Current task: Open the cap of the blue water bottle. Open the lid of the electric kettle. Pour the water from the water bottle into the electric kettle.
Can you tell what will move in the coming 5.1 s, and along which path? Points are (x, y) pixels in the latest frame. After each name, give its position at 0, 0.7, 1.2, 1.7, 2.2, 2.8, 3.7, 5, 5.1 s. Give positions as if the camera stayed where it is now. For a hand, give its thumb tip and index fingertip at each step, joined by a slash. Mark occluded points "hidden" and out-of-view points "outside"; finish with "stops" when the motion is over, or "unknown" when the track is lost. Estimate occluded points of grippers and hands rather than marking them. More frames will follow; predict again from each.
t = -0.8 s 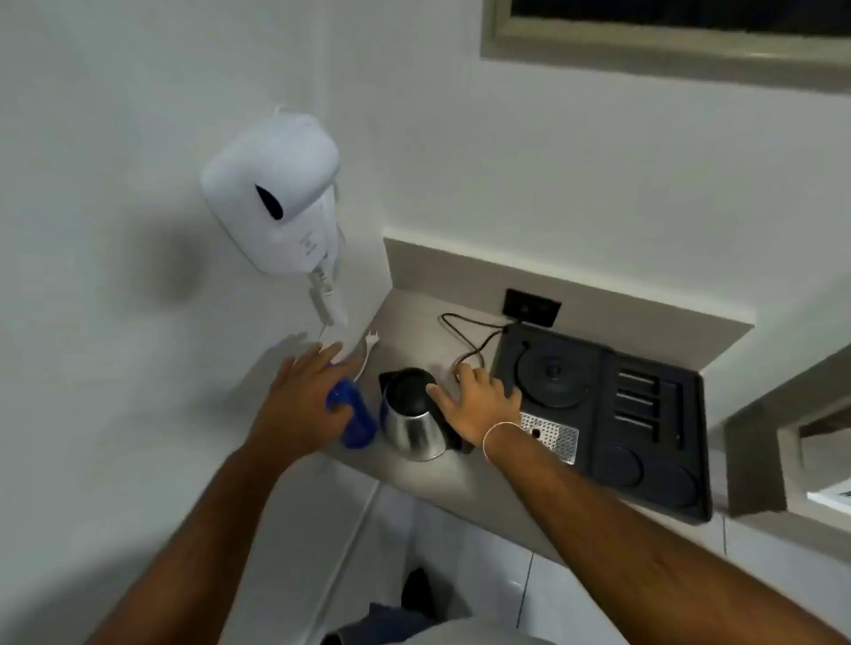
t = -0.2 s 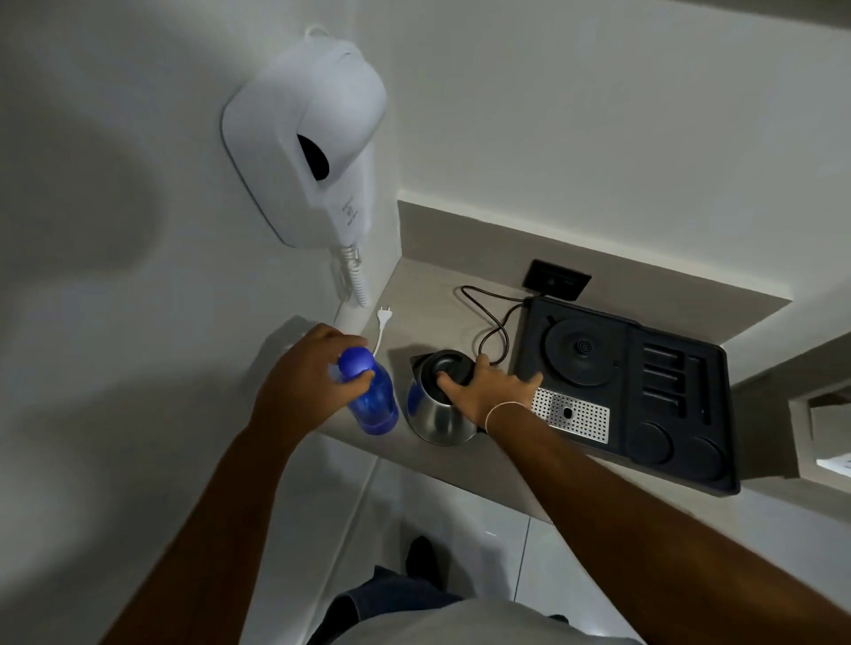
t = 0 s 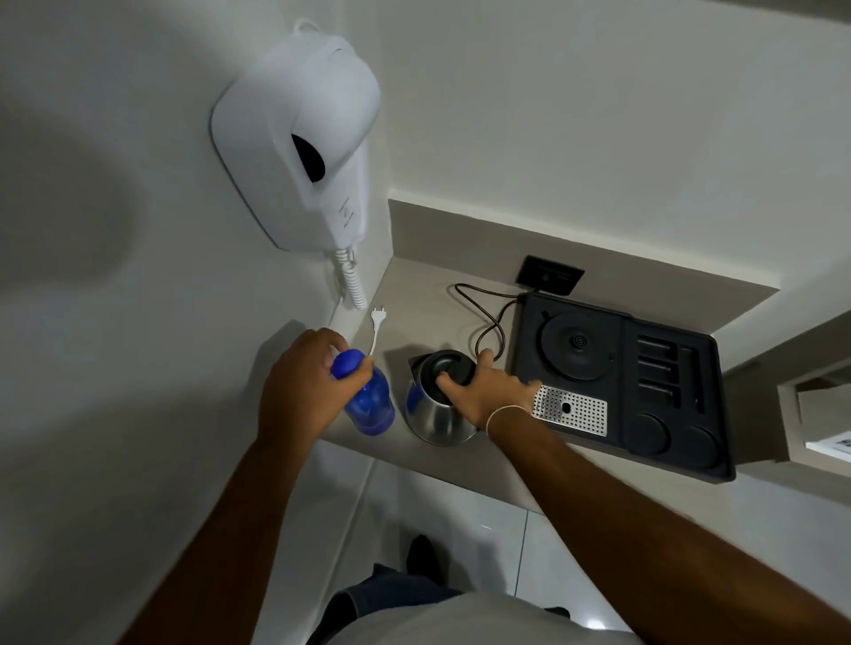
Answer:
blue water bottle: (368, 399) (368, 399) (368, 399) (366, 385) (391, 396) (392, 420) (391, 421) (365, 386) (371, 387)
blue bottle cap: (347, 363) (308, 386) (344, 418) hidden hidden hidden hidden hidden hidden
left hand: (366, 365)/(342, 366) (309, 383)/(314, 376) (341, 426)/(343, 418) (394, 413)/(366, 376) (408, 448)/(391, 387) (402, 469)/(373, 411) (395, 472)/(361, 403) (405, 412)/(364, 368) (405, 414)/(370, 368)
right hand: (438, 374)/(478, 368) (443, 370)/(477, 363) (482, 378)/(493, 380) (485, 378)/(492, 385) (484, 376)/(492, 384) (487, 376)/(492, 384) (491, 375)/(494, 386) (448, 376)/(474, 378) (442, 378)/(475, 375)

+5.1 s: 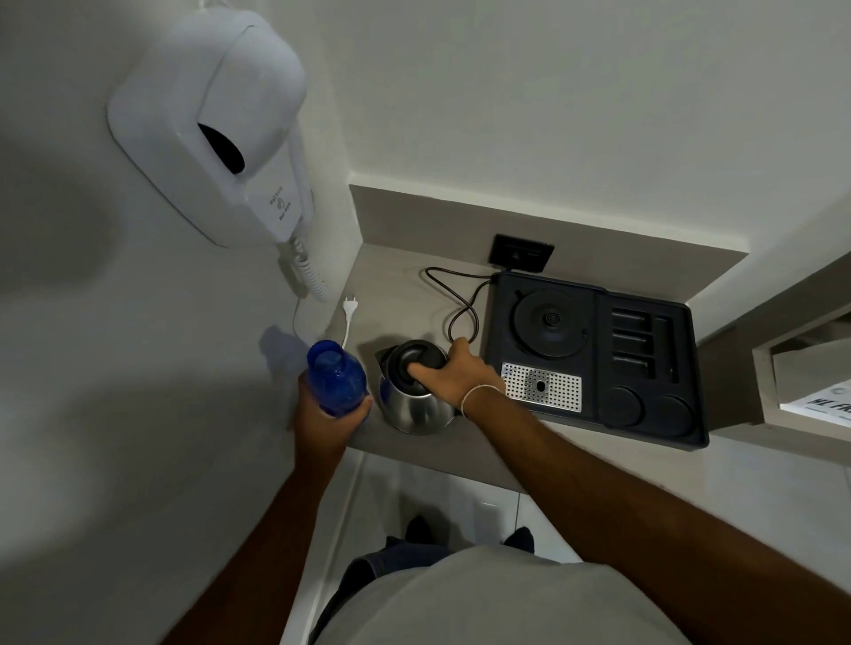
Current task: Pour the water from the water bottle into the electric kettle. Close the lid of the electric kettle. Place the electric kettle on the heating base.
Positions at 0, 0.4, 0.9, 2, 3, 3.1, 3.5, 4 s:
blue water bottle: (336, 379) (344, 389) (350, 392) stops
blue bottle cap: hidden (303, 408) (310, 408) (335, 363) (335, 351) (333, 355) (331, 357) (370, 364)
steel electric kettle with black lid: (416, 387) (415, 387) (418, 393) (568, 294) (569, 303) stops
left hand: (372, 404)/(331, 360) (381, 411)/(338, 371) (324, 438)/(324, 420) (347, 382)/(343, 347) (345, 359)/(334, 336) (340, 372)/(339, 338) (342, 377)/(342, 339) (401, 351)/(385, 309)
right hand: (405, 366)/(443, 360) (400, 366)/(444, 359) (449, 362)/(458, 409) (640, 268)/(643, 289) (642, 265)/(634, 282) (635, 265)/(631, 283) (635, 262)/(636, 286) (634, 257)/(633, 285)

